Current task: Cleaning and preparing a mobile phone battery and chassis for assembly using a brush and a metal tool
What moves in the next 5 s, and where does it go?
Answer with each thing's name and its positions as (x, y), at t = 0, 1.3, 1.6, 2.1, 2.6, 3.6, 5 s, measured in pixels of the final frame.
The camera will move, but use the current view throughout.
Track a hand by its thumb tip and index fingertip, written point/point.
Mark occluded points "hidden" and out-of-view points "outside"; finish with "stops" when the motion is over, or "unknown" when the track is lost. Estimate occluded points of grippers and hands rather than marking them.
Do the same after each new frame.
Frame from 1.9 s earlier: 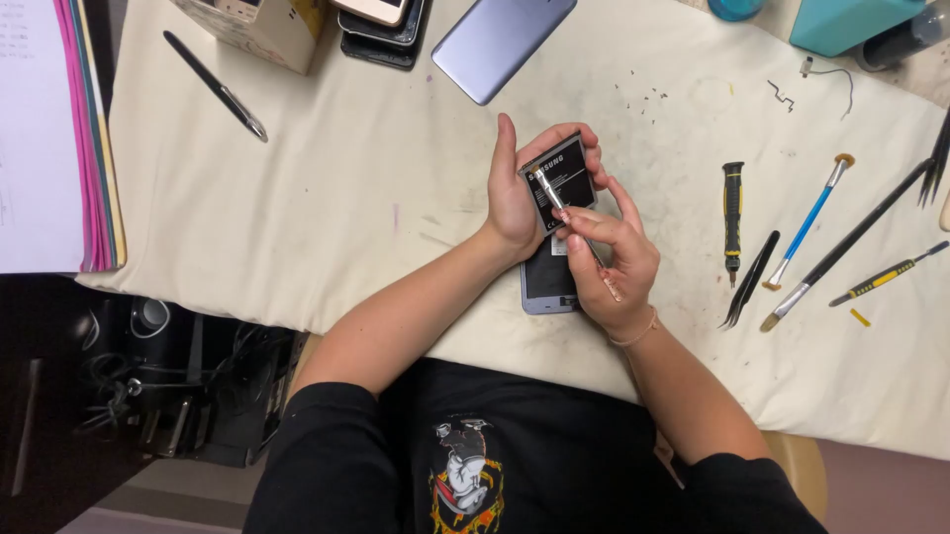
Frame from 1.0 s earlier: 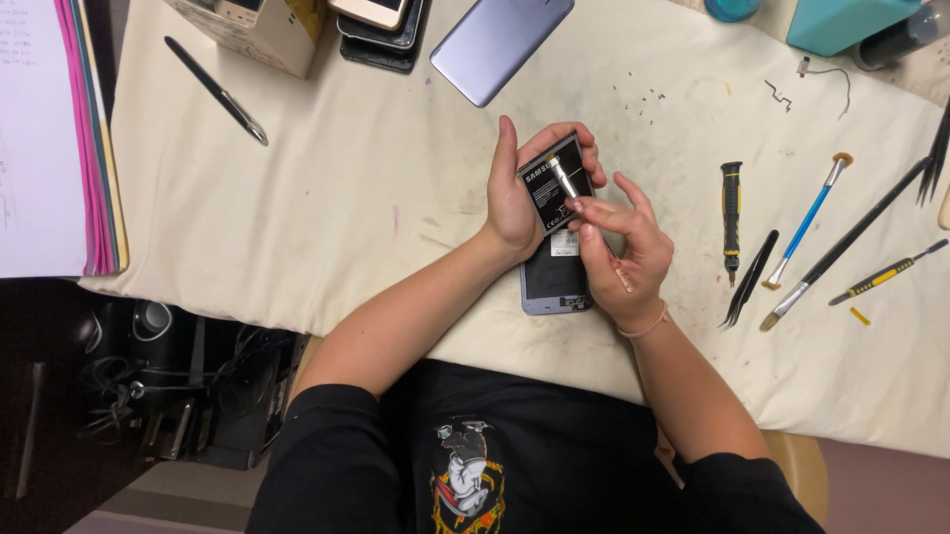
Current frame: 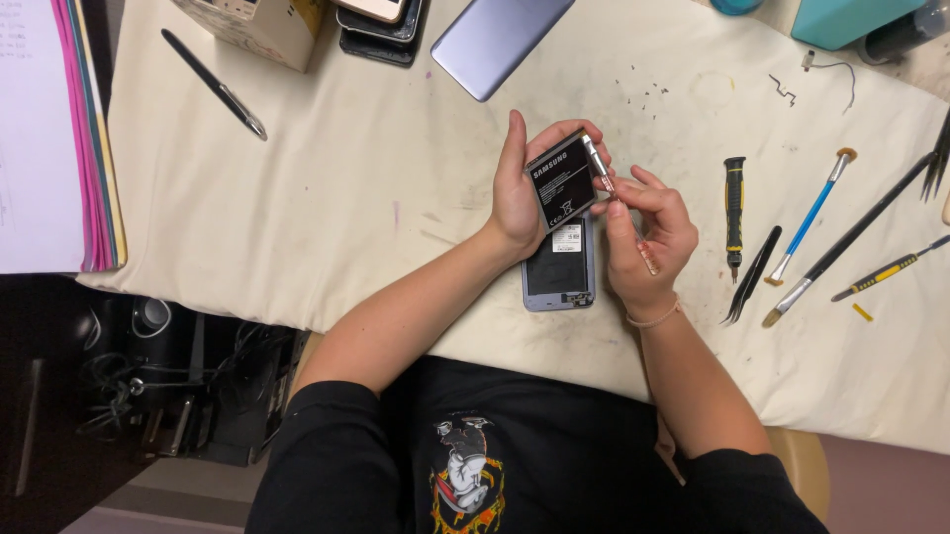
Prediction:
small brush with clear pink handle: (619, 205) (620, 206) (619, 208) (615, 208) (612, 211) (604, 215) (578, 233)
right hand: (614, 202)/(615, 196) (614, 202)/(617, 199) (611, 204)/(615, 198) (609, 205)/(612, 199) (606, 207)/(607, 204) (599, 214)/(598, 210) (573, 234)/(569, 229)

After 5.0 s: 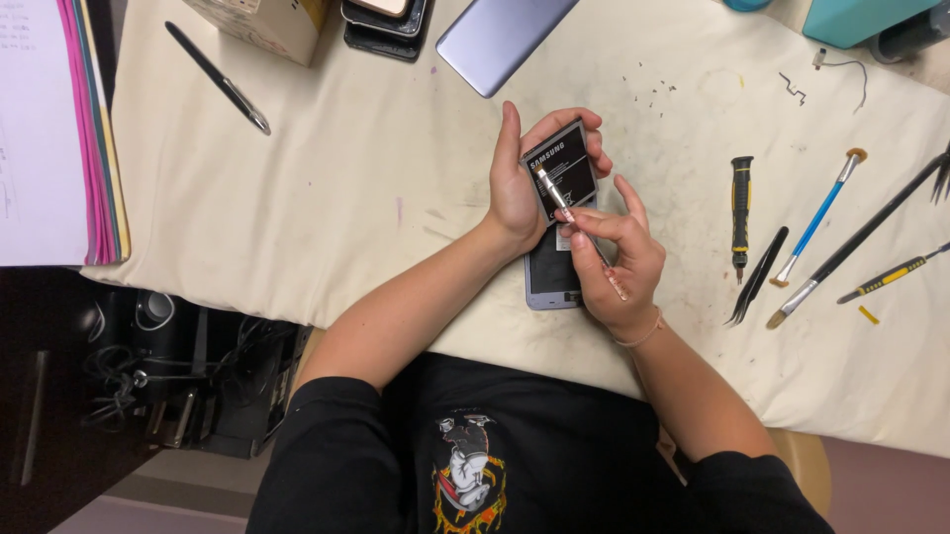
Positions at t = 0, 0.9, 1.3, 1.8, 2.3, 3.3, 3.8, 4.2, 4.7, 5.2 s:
small brush with clear pink handle: (582, 231) (577, 235) (583, 233) (587, 235) (595, 222) (624, 200) (616, 204) (608, 210) (582, 227) (571, 239)
right hand: (576, 232)/(573, 227) (570, 235)/(566, 231) (574, 234)/(572, 229) (576, 234)/(576, 228) (587, 221)/(585, 217) (619, 198)/(623, 195) (610, 202)/(613, 199) (599, 209)/(602, 205) (579, 227)/(576, 219) (563, 239)/(563, 232)

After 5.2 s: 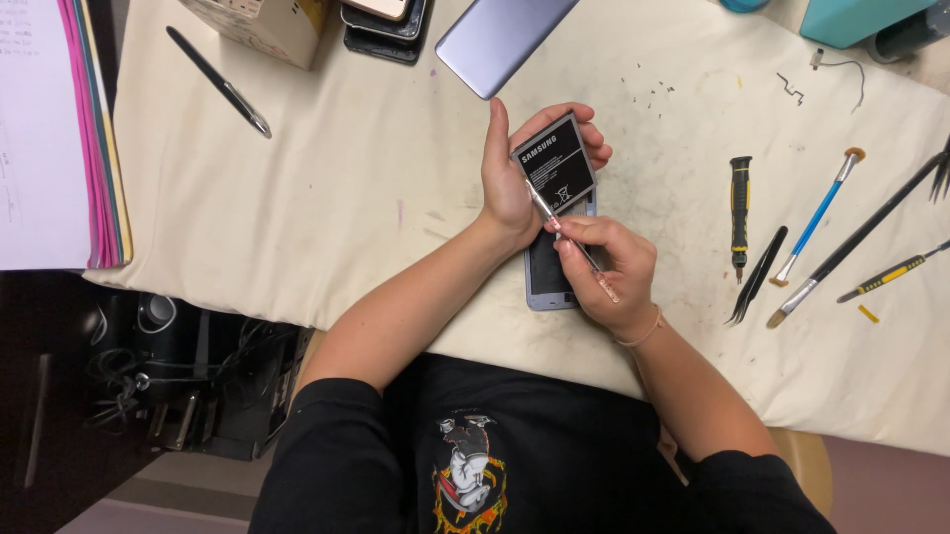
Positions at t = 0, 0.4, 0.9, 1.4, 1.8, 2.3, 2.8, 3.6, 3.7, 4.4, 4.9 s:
small brush with clear pink handle: (572, 240) (574, 237) (566, 244) (576, 235) (600, 217) (612, 207) (621, 204) (603, 212) (597, 214) (572, 240) (573, 237)
right hand: (564, 241)/(564, 234) (570, 239)/(569, 228) (558, 246)/(560, 238) (569, 238)/(570, 231) (595, 220)/(597, 211) (607, 209)/(611, 200) (615, 203)/(617, 194) (599, 213)/(600, 203) (592, 217)/(593, 206) (564, 242)/(563, 233) (570, 237)/(567, 228)

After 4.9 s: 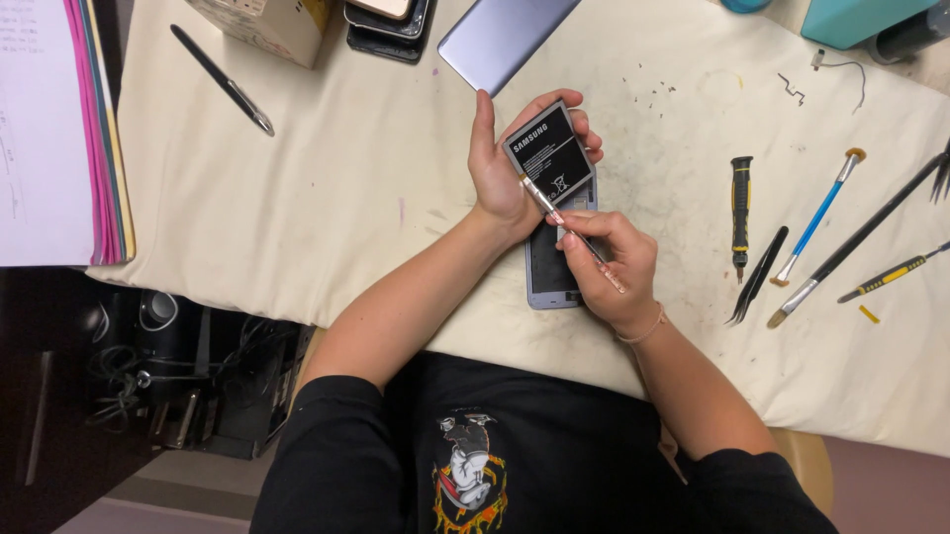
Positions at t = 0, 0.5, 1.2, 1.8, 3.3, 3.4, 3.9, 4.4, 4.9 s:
small brush with clear pink handle: (573, 234) (589, 219) (616, 209) (584, 227) (586, 227) (596, 220) (616, 206) (614, 214) (601, 226)
right hand: (570, 234)/(567, 225) (583, 221)/(585, 217) (611, 204)/(612, 198) (578, 225)/(576, 220) (583, 227)/(581, 223) (591, 217)/(591, 213) (615, 204)/(613, 200) (610, 209)/(609, 205) (597, 222)/(595, 221)

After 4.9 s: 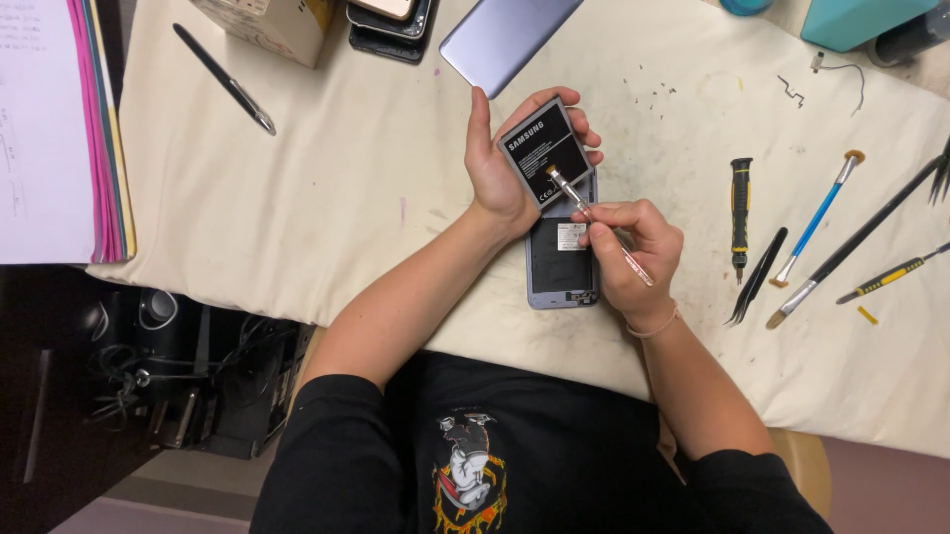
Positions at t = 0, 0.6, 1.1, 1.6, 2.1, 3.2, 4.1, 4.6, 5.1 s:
small brush with clear pink handle: (601, 225) (598, 229) (623, 210) (630, 210) (617, 217) (591, 237) (625, 211) (602, 225) (587, 237)
left hand: (478, 88)/(575, 101) (476, 88)/(572, 99) (480, 86)/(573, 101) (477, 86)/(572, 103) (475, 86)/(568, 101) (468, 85)/(561, 96) (471, 86)/(563, 97) (464, 81)/(557, 92) (458, 82)/(553, 90)
right hand: (597, 221)/(595, 221) (593, 223)/(593, 221) (624, 203)/(622, 207) (627, 203)/(627, 201) (615, 210)/(614, 211) (586, 233)/(583, 231) (624, 205)/(622, 205) (600, 219)/(599, 221) (583, 234)/(584, 232)

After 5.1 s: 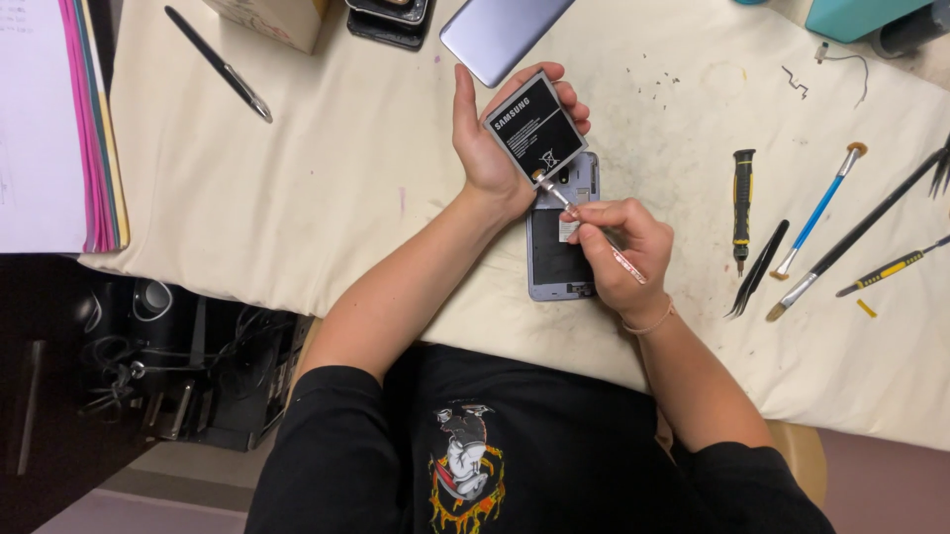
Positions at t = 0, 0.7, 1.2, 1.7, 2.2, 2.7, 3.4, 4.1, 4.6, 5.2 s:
black Samsung phone battery: (534, 129) (533, 126) (534, 128) (546, 124) (566, 131) (580, 171) (560, 133) (544, 129) stops
small brush with clear pink handle: (589, 227) (617, 208) (619, 203) (711, 154) (666, 208) (616, 239) (631, 234) (607, 232) (587, 245) (592, 243)
left hand: (461, 67)/(557, 76) (456, 63)/(553, 72) (460, 63)/(556, 73) (504, 91)/(566, 65) (516, 71)/(609, 87) (564, 102)/(573, 128) (518, 88)/(609, 90) (496, 84)/(577, 92) (474, 80)/(574, 90) (488, 84)/(577, 92)
right hand: (586, 224)/(586, 221) (614, 200)/(614, 199) (618, 196)/(615, 193) (704, 154)/(724, 127) (649, 175)/(661, 151) (571, 217)/(598, 198) (619, 215)/(631, 186) (594, 209)/(596, 208) (569, 224)/(570, 222) (575, 223)/(576, 221)

